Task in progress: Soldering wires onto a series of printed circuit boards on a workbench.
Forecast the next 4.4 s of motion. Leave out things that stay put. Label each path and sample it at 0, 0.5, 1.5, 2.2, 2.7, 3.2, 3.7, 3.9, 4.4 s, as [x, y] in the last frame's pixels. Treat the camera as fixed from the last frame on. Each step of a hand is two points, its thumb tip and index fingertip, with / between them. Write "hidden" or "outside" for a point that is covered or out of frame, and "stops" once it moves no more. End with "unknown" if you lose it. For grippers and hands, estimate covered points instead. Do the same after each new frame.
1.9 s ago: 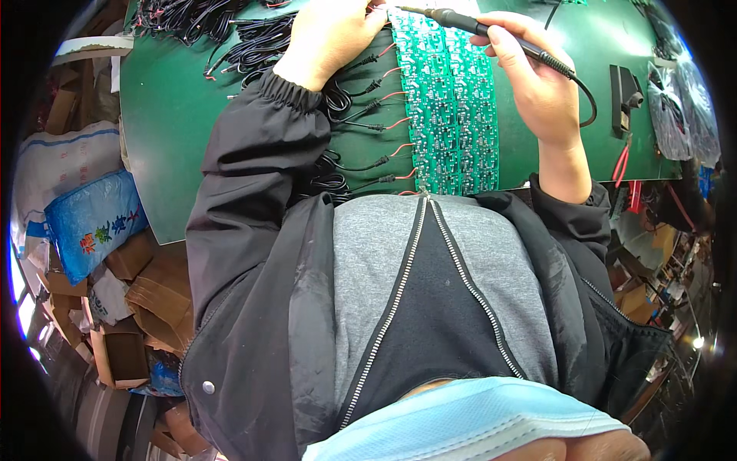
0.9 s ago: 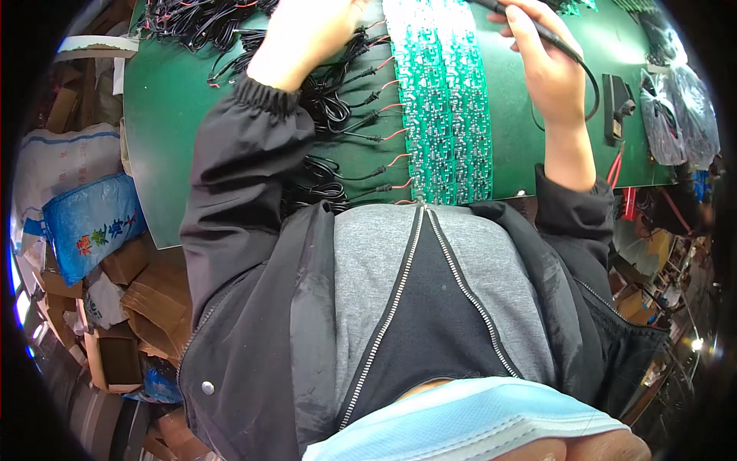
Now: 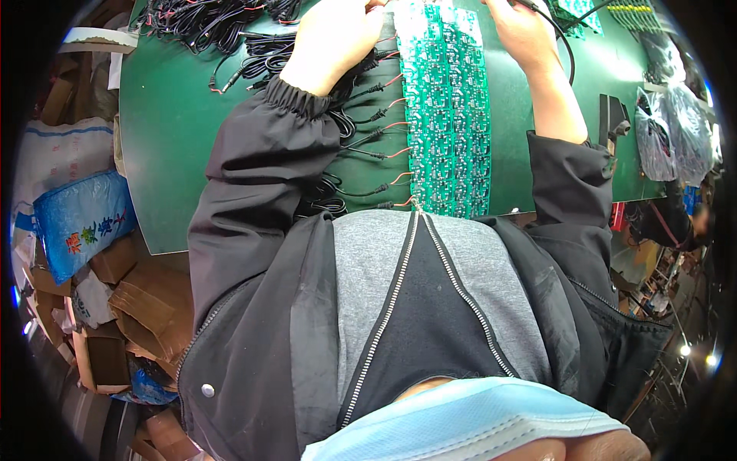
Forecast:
black soldering iron: [524, 3] [532, 39] [496, 46] [506, 44] [516, 41] [497, 41] [511, 40] [535, 57] [569, 115]
left hand: [383, 8]/outside [397, 12]/outside [404, 13]/outside [406, 12]/outside [385, 6]/outside [387, 11]/[383, 0] [387, 10]/outside [392, 11]/outside outside
right hand: outside [506, 26]/[497, 14] [482, 46]/[471, 35] [490, 43]/[479, 31] [496, 37]/[484, 24] [478, 39]/[466, 27] [484, 35]/[472, 22] [509, 48]/[500, 31] [586, 138]/[576, 115]

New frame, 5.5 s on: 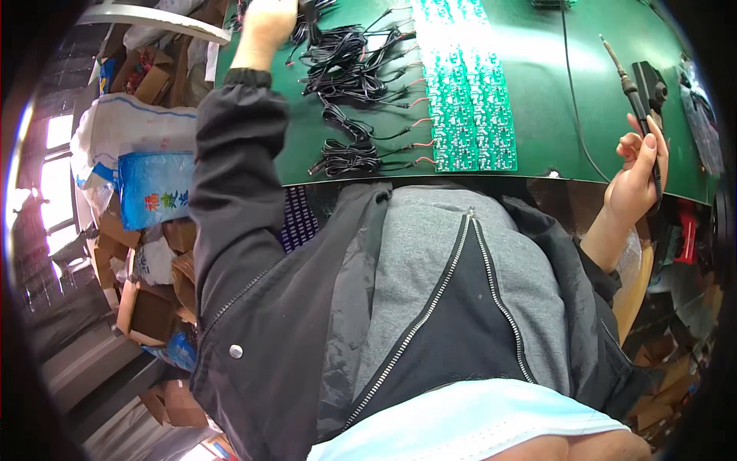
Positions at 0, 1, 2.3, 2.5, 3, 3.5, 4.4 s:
black soldering iron: [636, 104] [616, 110] [576, 118] [569, 115] [557, 118] [518, 118] [516, 106]
bundled black cable: hidden [341, 51] [387, 91] [379, 104] [338, 120] [352, 117] [376, 127]
left hand: outside [338, 25]/[330, 22] [373, 92]/[371, 83] [369, 107]/[367, 101] [415, 108]/[405, 89] [428, 118]/[424, 110] [468, 129]/[469, 119]
right hand: [651, 142]/[646, 121] [633, 135]/[625, 115] [594, 147]/[587, 125] [589, 142]/[580, 120] [574, 140]/[567, 117] [495, 127]/[499, 100] [491, 116]/[506, 92]

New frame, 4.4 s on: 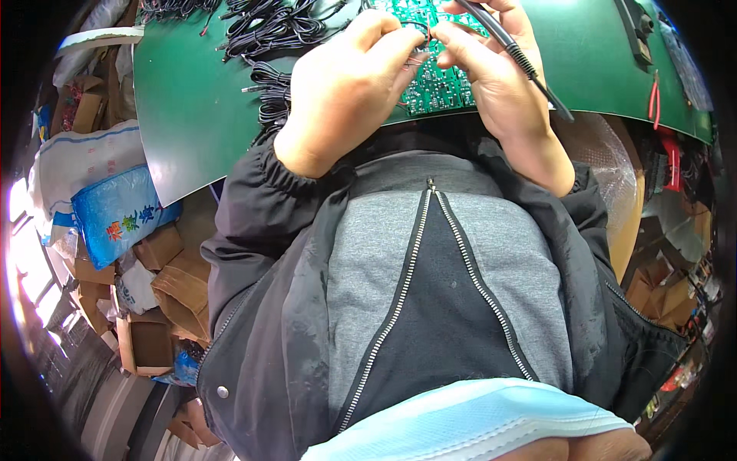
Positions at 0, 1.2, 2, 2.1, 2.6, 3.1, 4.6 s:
black soldering iron: [478, 14] [491, 54] [556, 105] [539, 117] [534, 116] [530, 120] [551, 113]
bundled black cable: [276, 83] [308, 77] [326, 82] [326, 83] [341, 83] stops
left hand: [412, 55]/[410, 40] [425, 79]/[431, 69] [435, 83]/[425, 81] [434, 82]/[423, 81] [442, 84]/[433, 84] [445, 85]/[435, 86] [437, 87]/[435, 81]
right hand: [443, 30]/outside [462, 81]/[472, 41] [583, 123]/[573, 100] [565, 132]/[555, 109] [555, 128]/[545, 108] [547, 129]/[536, 111] [568, 126]/[558, 107]

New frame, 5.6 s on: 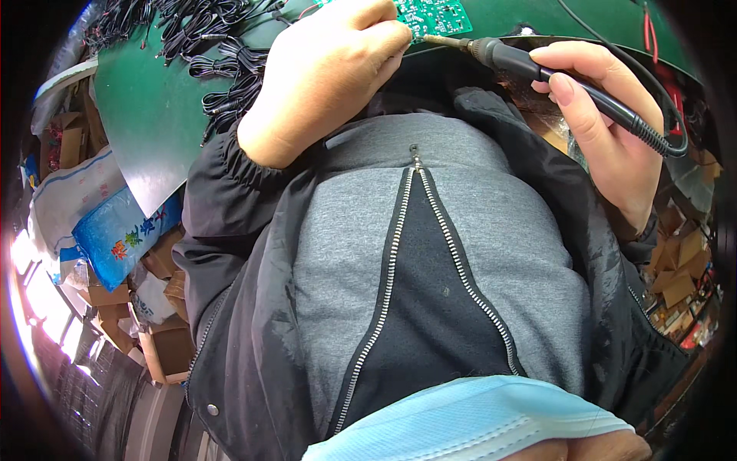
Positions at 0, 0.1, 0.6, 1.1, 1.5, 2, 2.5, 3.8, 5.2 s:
black soldering iron: [536, 70] [535, 70] [558, 52] [556, 57] [556, 62] [574, 52] [570, 44] [531, 54] [526, 35]
bundled black cable: [249, 63] [248, 64] [248, 63] [235, 54] [360, 68] stops
bundled black cable: hidden hidden hidden hidden hidden hidden [258, 57] [229, 28] [221, 28]
left hand: [399, 51]/[394, 46] [398, 50]/[394, 46] [398, 56]/[396, 50] [381, 48]/[374, 39] outside outside outside [380, 24]/[365, 18] [378, 27]/[371, 20]
right hand: [560, 78]/[543, 55] [559, 78]/[541, 55] [595, 71]/[572, 45] [587, 71]/[566, 49] [579, 71]/[562, 48] [602, 66]/[583, 38] [604, 60]/[586, 34] [563, 70]/[541, 41] [552, 48]/[531, 21]

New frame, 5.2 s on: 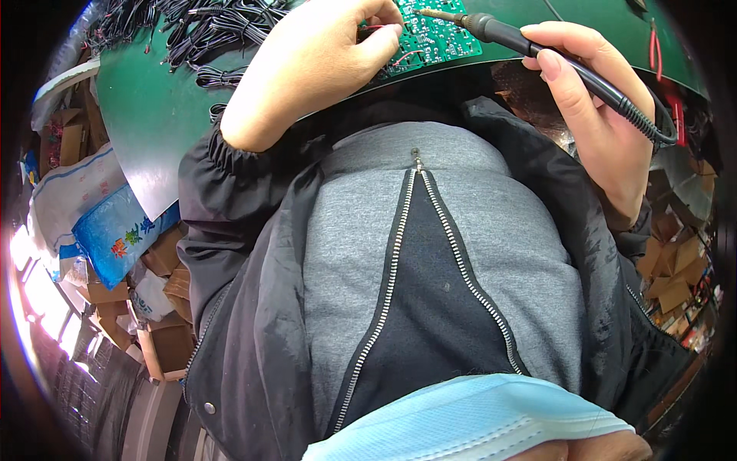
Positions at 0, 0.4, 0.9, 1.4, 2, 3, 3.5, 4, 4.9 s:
black soldering iron: [526, 45] [537, 61] [531, 65] [548, 43] [553, 38] [520, 24] [524, 44] [539, 29] [527, 36]
bundled black cable: hidden hidden hidden hidden [223, 35] [239, 28] [243, 28] stops
left hand: [392, 33]/[385, 26] [402, 26]/[385, 23] [404, 29]/[387, 26] [403, 28]/[389, 25] [365, 11]/outside outside [397, 12]/[385, 8] [400, 10]/[385, 9] [397, 4]/[380, 5]
right hand: [549, 57]/[531, 32] [565, 70]/[548, 45] [556, 77]/[540, 51] [583, 60]/[563, 32] [583, 54]/[567, 27] [544, 41]/[526, 14] [550, 56]/[532, 33] [557, 44]/[539, 19] [549, 46]/[531, 21]

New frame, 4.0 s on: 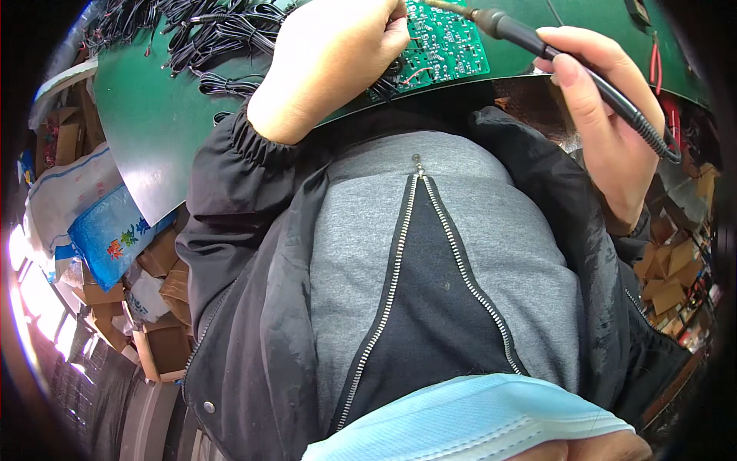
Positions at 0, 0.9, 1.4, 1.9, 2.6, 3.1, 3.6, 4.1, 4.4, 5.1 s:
black soldering iron: [541, 47] [529, 54] [526, 58] outside outside outside outside stops
bundled black cable: [246, 33] [246, 32] [248, 35] [248, 38] [226, 34] stops
bundled black cable: hidden hidden hidden hidden outside [158, 86] [156, 83] [163, 87] [158, 83] [166, 51]
left hand: [403, 21]/[388, 20] [400, 16]/[383, 16] [403, 20]/[387, 19] [392, 23]/[382, 17] outside [115, 88]/[129, 56] [123, 25]/[115, 19] [158, 39]/[149, 48] [164, 46]/[161, 45] [155, 57]/[160, 37]
right hand: [558, 63]/[542, 37] [550, 64]/[534, 39] [544, 72]/[529, 46] [543, 16]/outside [517, 4]/outside [520, 5]/outside [523, 4]/outside stops

